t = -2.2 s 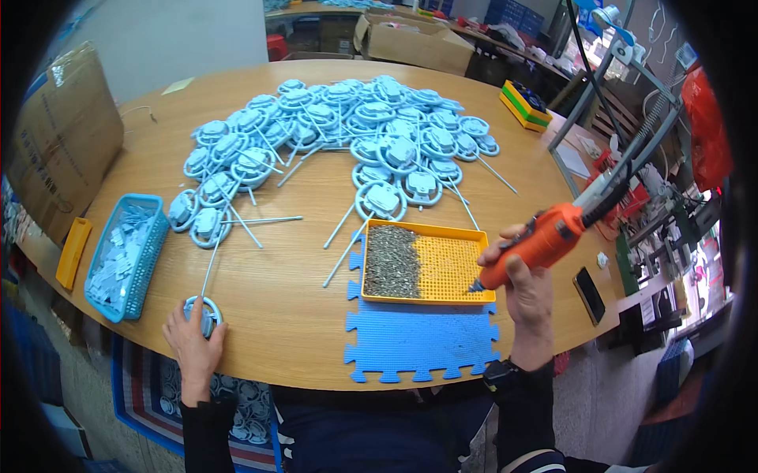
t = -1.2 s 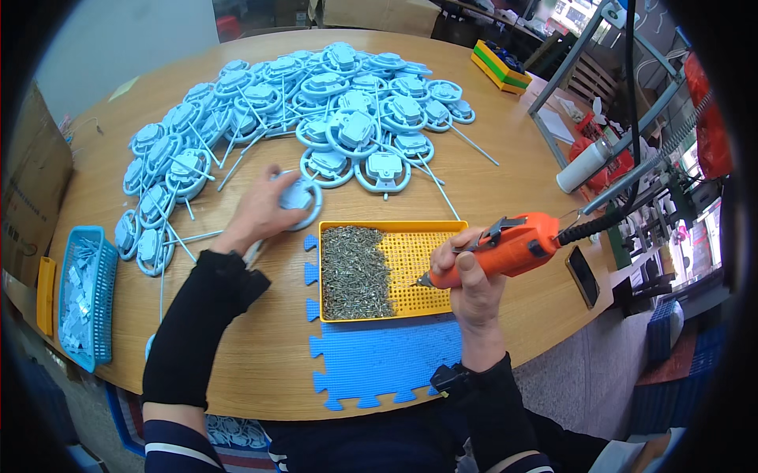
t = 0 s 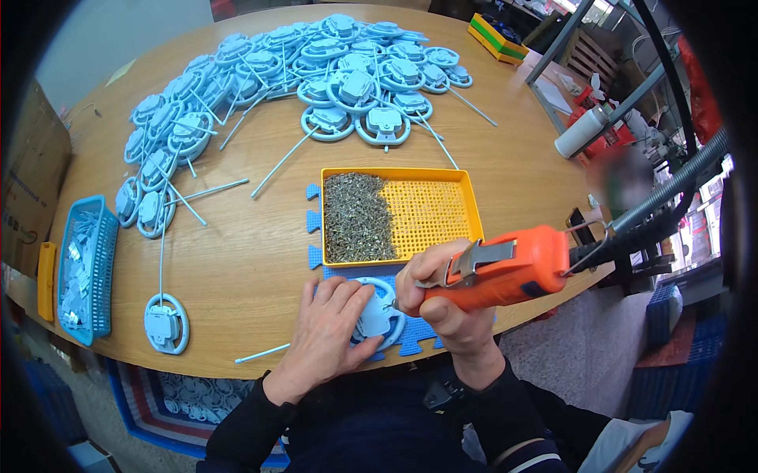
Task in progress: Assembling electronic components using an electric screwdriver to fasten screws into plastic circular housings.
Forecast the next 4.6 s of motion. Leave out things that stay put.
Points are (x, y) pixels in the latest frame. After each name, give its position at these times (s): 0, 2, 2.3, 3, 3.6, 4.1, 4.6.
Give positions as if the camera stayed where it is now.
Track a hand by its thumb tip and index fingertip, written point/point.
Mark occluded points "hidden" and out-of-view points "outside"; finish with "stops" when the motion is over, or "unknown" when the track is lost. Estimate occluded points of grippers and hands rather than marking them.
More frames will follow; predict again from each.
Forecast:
orange electric screwdriver: (497, 272) hidden hidden hidden hidden (542, 213) (542, 213)
light blue circular housing with rod: (372, 313) hidden hidden hidden hidden hidden (205, 305)
left hand: (376, 338)/(370, 291) (403, 436)/(418, 424) unknown
right hand: (415, 314)/(420, 268) (508, 328)/(527, 300) (516, 439)/(523, 425) (439, 403)/(447, 393) (485, 442)/(490, 426) (460, 398)/(451, 370) (501, 319)/(496, 305)

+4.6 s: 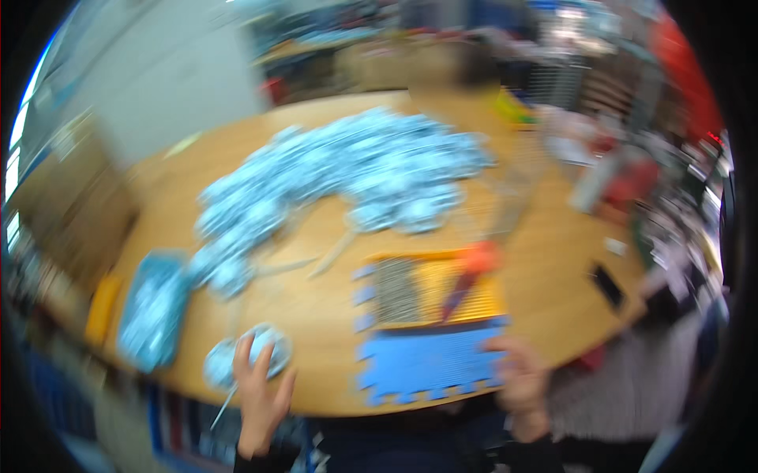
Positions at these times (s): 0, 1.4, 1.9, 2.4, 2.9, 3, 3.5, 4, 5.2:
orange electric screwdriver: (470, 274) (436, 290) (436, 289) (435, 287) (434, 284) (428, 257) (455, 240) (450, 241) (417, 302)
light blue circular housing with rod: hidden (229, 225) (259, 224) (277, 253) (298, 268) (293, 271) (320, 304) (383, 359) (400, 357)
left hand: (291, 377)/(270, 347) (239, 317)/(223, 284) (257, 221)/(234, 203) (295, 280)/(278, 238) (312, 286)/(286, 257) (308, 276)/(282, 258) (321, 326)/(317, 288) (380, 390)/(387, 355) (414, 376)/(391, 343)
right hand: (495, 359)/(490, 349) (447, 300)/(450, 269) (473, 331)/(465, 296) unknown

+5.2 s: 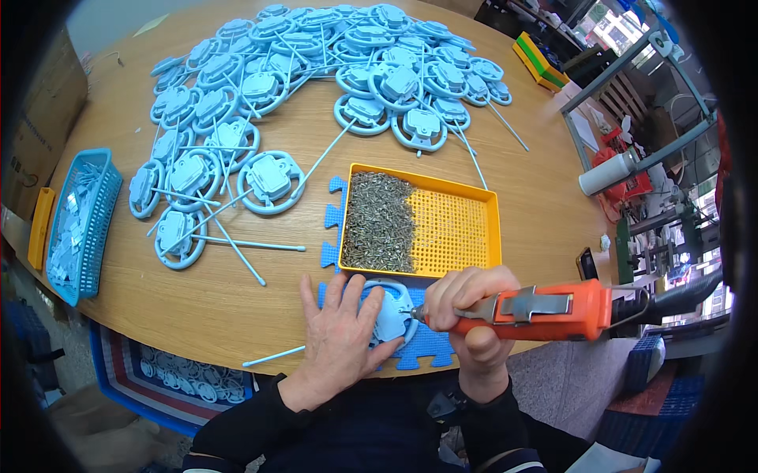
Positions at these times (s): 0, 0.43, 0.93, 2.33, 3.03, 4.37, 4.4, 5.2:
orange electric screwdriver: (535, 312) (517, 283) (550, 208) (524, 297) (548, 323) (559, 351) (561, 352) (564, 362)
light blue circular housing with rod: (384, 313) (387, 314) (285, 300) stops
light blue circular housing with rod: (270, 182) (270, 182) (274, 177) (383, 314) stops
left hand: (396, 340)/(378, 293) (392, 337)/(374, 290) (277, 206)/(264, 153) (384, 340)/(378, 291) (398, 337)/(398, 308) (394, 343)/(393, 332) stops
right hand: (484, 350)/(461, 295) (492, 323)/(467, 281) (529, 207)/(513, 197) (491, 332)/(461, 282) (546, 371)/(498, 309) (561, 401)/(513, 342) (562, 400)/(514, 340) (560, 411)/(514, 353)

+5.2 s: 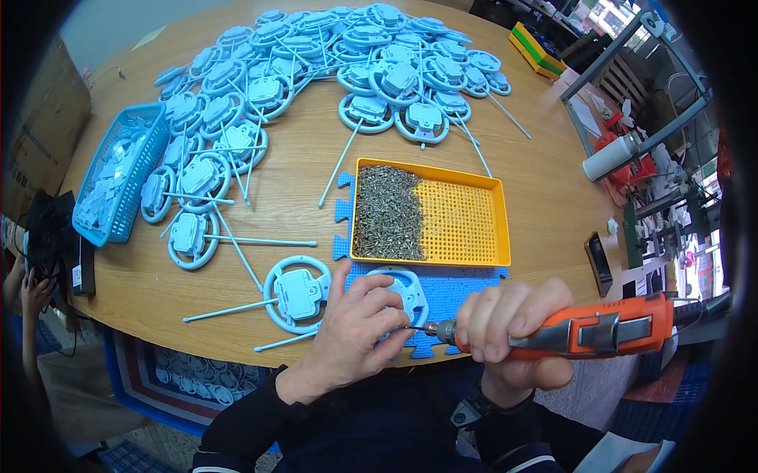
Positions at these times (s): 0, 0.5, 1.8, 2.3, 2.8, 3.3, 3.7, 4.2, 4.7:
orange electric screwdriver: (571, 330) (565, 331) (550, 307) (536, 269) (617, 251) (607, 272) (597, 288) (586, 307) (558, 212)
light blue circular housing with rod: (298, 294) (298, 294) (271, 320) hidden hidden hidden hidden hidden hidden
light blue circular housing with rod: (397, 300) (396, 300) (353, 336) hidden hidden hidden hidden hidden hidden
light blue circular housing with rod: hidden hidden hidden hidden hidden (254, 97) (254, 97) (256, 113) (266, 177)
light blue circular housing with rod: hidden hidden hidden hidden (301, 104) (296, 174) stops
light blue circular housing with rod: hidden hidden hidden hidden (271, 163) (299, 232) stops
left hand: (405, 333)/(405, 323) (404, 337)/(412, 320) (363, 356)/(342, 311) (217, 228)/(192, 175) (270, 123)/(255, 100) (191, 73)/(181, 62) (227, 84)/(212, 71) (236, 133)/(223, 116) (269, 213)/(266, 145)
right hand: (571, 380)/(521, 325) (538, 396)/(505, 324) (536, 337)/(501, 287) (530, 298)/(499, 258) (560, 302)/(534, 260) (549, 284)/(526, 249) (578, 248)/(554, 228) (572, 340)/(544, 290) (536, 214)/(526, 198)

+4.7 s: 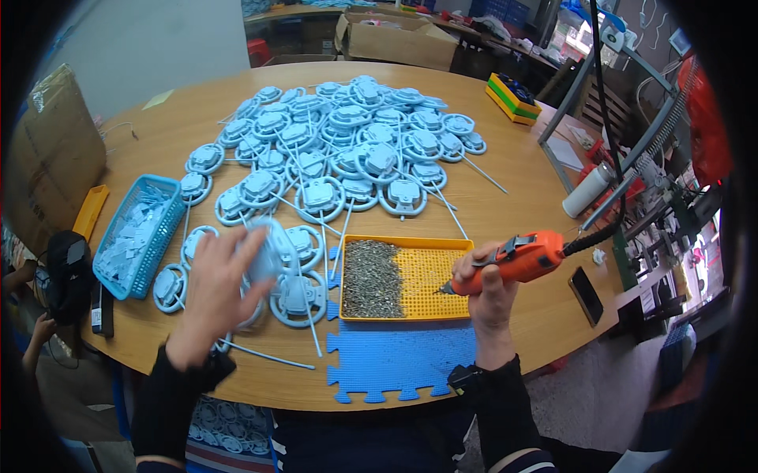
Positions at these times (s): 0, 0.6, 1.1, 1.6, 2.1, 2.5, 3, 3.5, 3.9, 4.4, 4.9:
orange electric screwdriver: (509, 263) (481, 251) (478, 251) (482, 295) (447, 331) (452, 336) (475, 350) (463, 351) (465, 328) (453, 301) (453, 301)
light blue circular housing with rod: (264, 254) (373, 361) (382, 353) (385, 352) (386, 353) (380, 352) (212, 420) hidden hidden hidden hidden
left hand: (268, 283)/(262, 230) (382, 386)/(365, 341) (391, 378)/(373, 335) (390, 372)/(371, 335) (394, 374)/(373, 335) (386, 371)/(363, 333) (226, 435)/(194, 406) (135, 384)/(177, 329) (163, 445)/(221, 335) (391, 458)/(469, 430) (387, 461)/(415, 395)
right hand: (486, 269)/(482, 254) (466, 262)/(457, 250) (463, 262)/(454, 254) (496, 325)/(465, 292) (423, 364)/(418, 329) (446, 354)/(428, 324) (486, 356)/(464, 321) (472, 365)/(453, 305) (482, 376)/(472, 286) outside/(353, 401) (420, 406)/(363, 379)

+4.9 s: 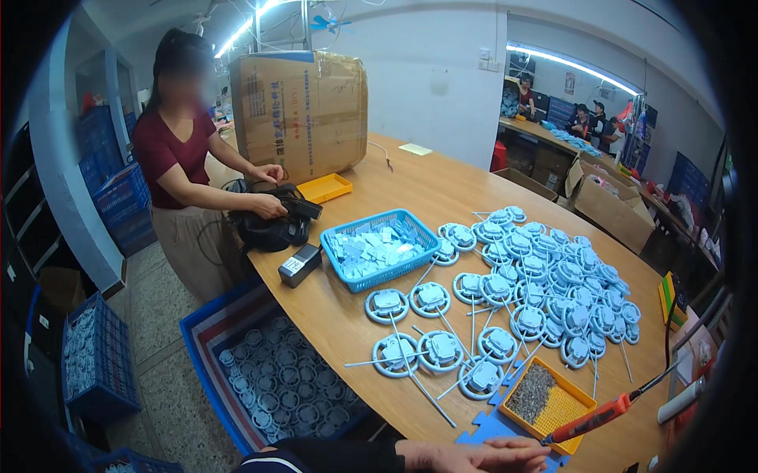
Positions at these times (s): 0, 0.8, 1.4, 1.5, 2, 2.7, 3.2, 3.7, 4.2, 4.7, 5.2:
left hand: outside/(546, 453) outside outside outside/(490, 470) outside outside/(468, 465) outside/(482, 471) (475, 470)/(473, 462) outside/(480, 469) outside/(476, 463) (423, 408)/(441, 387)
right hand: (541, 462)/(511, 440) outside/(517, 447) (537, 438)/(514, 456) (544, 439)/(520, 454) (502, 432)/(489, 440) (502, 431)/(486, 429) (513, 435)/(497, 441) (509, 428)/(495, 430) (521, 443)/(501, 443) (502, 436)/(489, 434) (575, 471)/(572, 462)

